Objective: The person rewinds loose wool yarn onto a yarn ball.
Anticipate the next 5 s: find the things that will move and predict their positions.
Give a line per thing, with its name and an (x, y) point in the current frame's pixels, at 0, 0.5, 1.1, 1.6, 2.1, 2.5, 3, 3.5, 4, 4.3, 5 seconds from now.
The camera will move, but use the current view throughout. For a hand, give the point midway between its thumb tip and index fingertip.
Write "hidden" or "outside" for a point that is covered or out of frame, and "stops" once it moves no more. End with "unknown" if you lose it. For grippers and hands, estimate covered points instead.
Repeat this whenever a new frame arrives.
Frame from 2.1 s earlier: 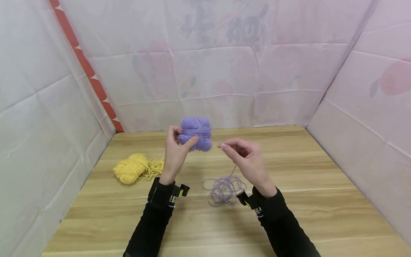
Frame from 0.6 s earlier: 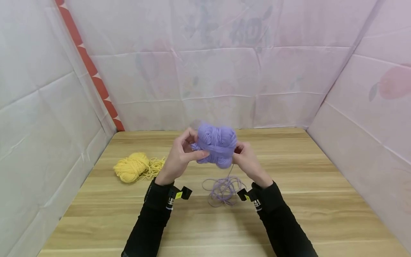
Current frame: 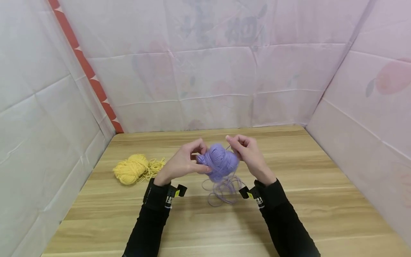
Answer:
purple yarn ball: (220, 161) (209, 151) (199, 134) (198, 131) (212, 145) (214, 161) (203, 146) (190, 129) (181, 125) (176, 124) (196, 132)
left hand: (213, 164) (208, 156) (197, 141) (195, 139) (207, 144) (216, 156) (207, 141) (189, 128) (177, 127) (171, 126) (192, 132)
right hand: (237, 145) (233, 145) (223, 154) (217, 159) (231, 153) (235, 147) (234, 147) (226, 160) (220, 169) (226, 173) (212, 162)

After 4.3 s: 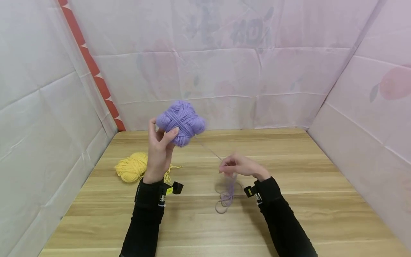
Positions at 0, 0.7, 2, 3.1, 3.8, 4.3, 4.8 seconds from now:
purple yarn ball: (180, 123) (200, 131) (209, 152) (205, 134) (219, 160) (215, 164) (209, 147)
left hand: (175, 125) (196, 131) (212, 149) (201, 133) (218, 155) (220, 160) (210, 142)
right hand: (228, 174) (215, 162) (235, 148) (224, 161) (231, 159) (235, 147) (231, 152)

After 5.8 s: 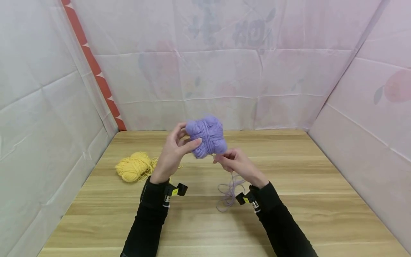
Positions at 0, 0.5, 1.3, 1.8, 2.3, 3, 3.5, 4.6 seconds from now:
purple yarn ball: (206, 137) (218, 166) (207, 145) (201, 134) (209, 141) (216, 168) (210, 150) (201, 131)
left hand: (203, 134) (220, 158) (209, 140) (198, 131) (205, 136) (221, 160) (212, 144) (196, 128)
right hand: (223, 162) (234, 154) (230, 157) (218, 165) (224, 162) (237, 148) (235, 150) (223, 160)

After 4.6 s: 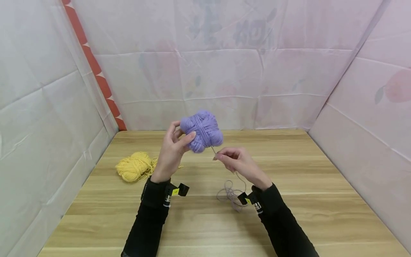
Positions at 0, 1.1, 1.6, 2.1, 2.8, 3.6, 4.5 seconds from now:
purple yarn ball: (202, 131) (215, 161) (205, 141) (194, 127) (206, 137) (212, 170) (197, 134)
left hand: (196, 128) (220, 157) (206, 136) (189, 126) (201, 133) (219, 163) (193, 130)
right hand: (223, 160) (239, 146) (235, 152) (228, 162) (228, 161) (234, 154) (228, 166)

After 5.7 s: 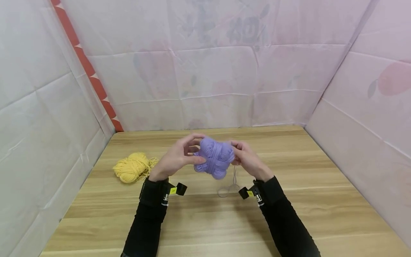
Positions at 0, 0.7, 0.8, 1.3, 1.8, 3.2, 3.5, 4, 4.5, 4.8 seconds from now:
purple yarn ball: (214, 157) (207, 154) (205, 150) (188, 128) (187, 125) (197, 155) (189, 137) (195, 130) (213, 165) (212, 161)
left hand: (213, 151) (210, 150) (207, 145) (184, 128) (180, 125) (201, 149) (187, 134) (189, 129) (213, 153) (215, 155)
right hand: (232, 151) (235, 145) (234, 148) (227, 168) (227, 169) (254, 144) (244, 161) (226, 173) (236, 154) (235, 151)

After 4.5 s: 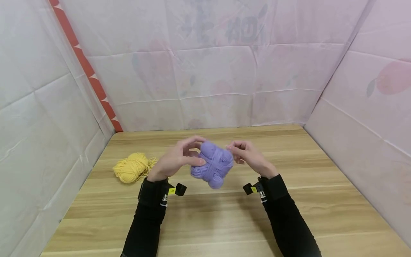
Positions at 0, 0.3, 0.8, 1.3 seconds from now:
purple yarn ball: (213, 164) (211, 161) (208, 146) (209, 144)
left hand: (212, 153) (215, 154) (208, 141) (208, 141)

